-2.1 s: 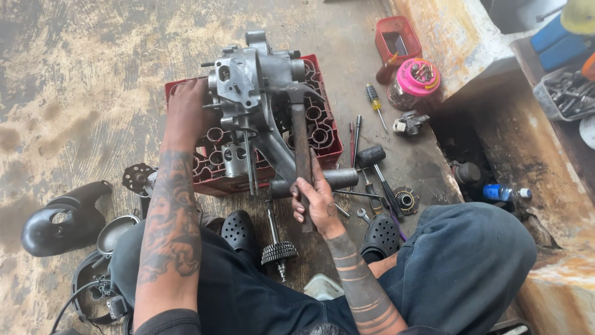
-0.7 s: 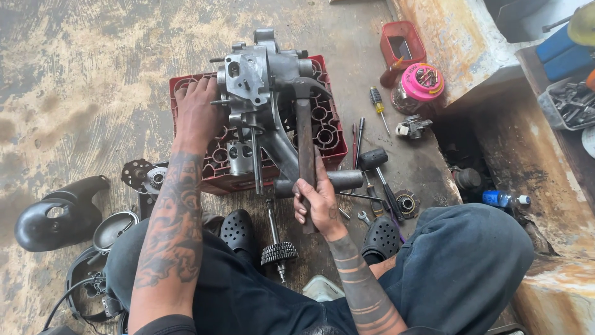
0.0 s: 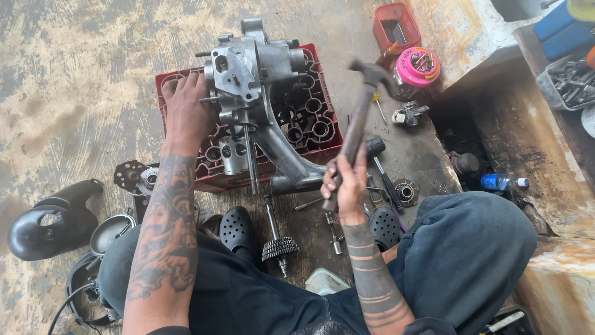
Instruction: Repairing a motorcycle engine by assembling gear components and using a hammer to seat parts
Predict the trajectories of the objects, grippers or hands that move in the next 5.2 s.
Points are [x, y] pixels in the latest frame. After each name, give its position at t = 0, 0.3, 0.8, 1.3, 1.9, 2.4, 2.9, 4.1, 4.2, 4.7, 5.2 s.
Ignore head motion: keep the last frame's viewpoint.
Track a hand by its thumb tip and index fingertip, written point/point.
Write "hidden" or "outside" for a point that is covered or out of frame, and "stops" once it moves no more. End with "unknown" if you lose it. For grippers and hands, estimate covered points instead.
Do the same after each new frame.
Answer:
claw hammer with wooden handle: [356, 126] [307, 134] [300, 136] [308, 134] [301, 138] [304, 137] [300, 137] [308, 132] [336, 127] [309, 132] [314, 131]
right hand: [342, 157]/[359, 133] [304, 174]/[315, 140] [299, 175]/[311, 142] [304, 172]/[313, 142] [298, 175]/[310, 144] [298, 174]/[311, 144] [298, 175]/[309, 144] [307, 167]/[318, 139] [328, 155]/[342, 133] [305, 167]/[319, 141] [310, 165]/[320, 137]

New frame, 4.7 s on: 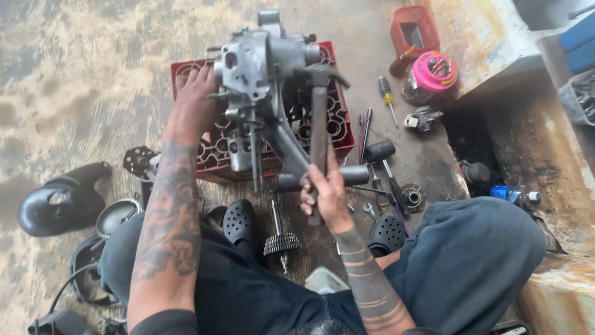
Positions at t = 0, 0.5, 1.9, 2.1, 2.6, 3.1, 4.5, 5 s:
claw hammer with wooden handle: [319, 130] [324, 129] [352, 138] [324, 136] [317, 137] [326, 132] [315, 137] [373, 137]
right hand: [313, 165]/[328, 140] [318, 164]/[330, 136] [331, 169]/[327, 159] [317, 170]/[327, 143] [313, 168]/[324, 141] [318, 164]/[331, 138] [309, 172]/[321, 143] [351, 153]/[374, 139]

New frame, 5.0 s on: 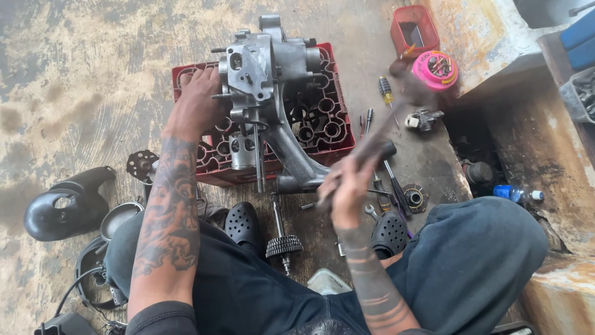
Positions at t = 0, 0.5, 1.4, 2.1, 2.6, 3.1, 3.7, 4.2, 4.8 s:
claw hammer with wooden handle: [377, 138] [318, 134] [336, 128] [315, 136] [317, 139] [390, 142] [317, 136] [382, 142] [313, 137]
right hand: [354, 153]/[377, 140] [310, 170]/[326, 142] [325, 162]/[340, 137] [305, 176]/[320, 143] [311, 174]/[323, 146] [364, 154]/[355, 168] [312, 174]/[323, 142] [379, 152]/[347, 171] [308, 175]/[322, 142]

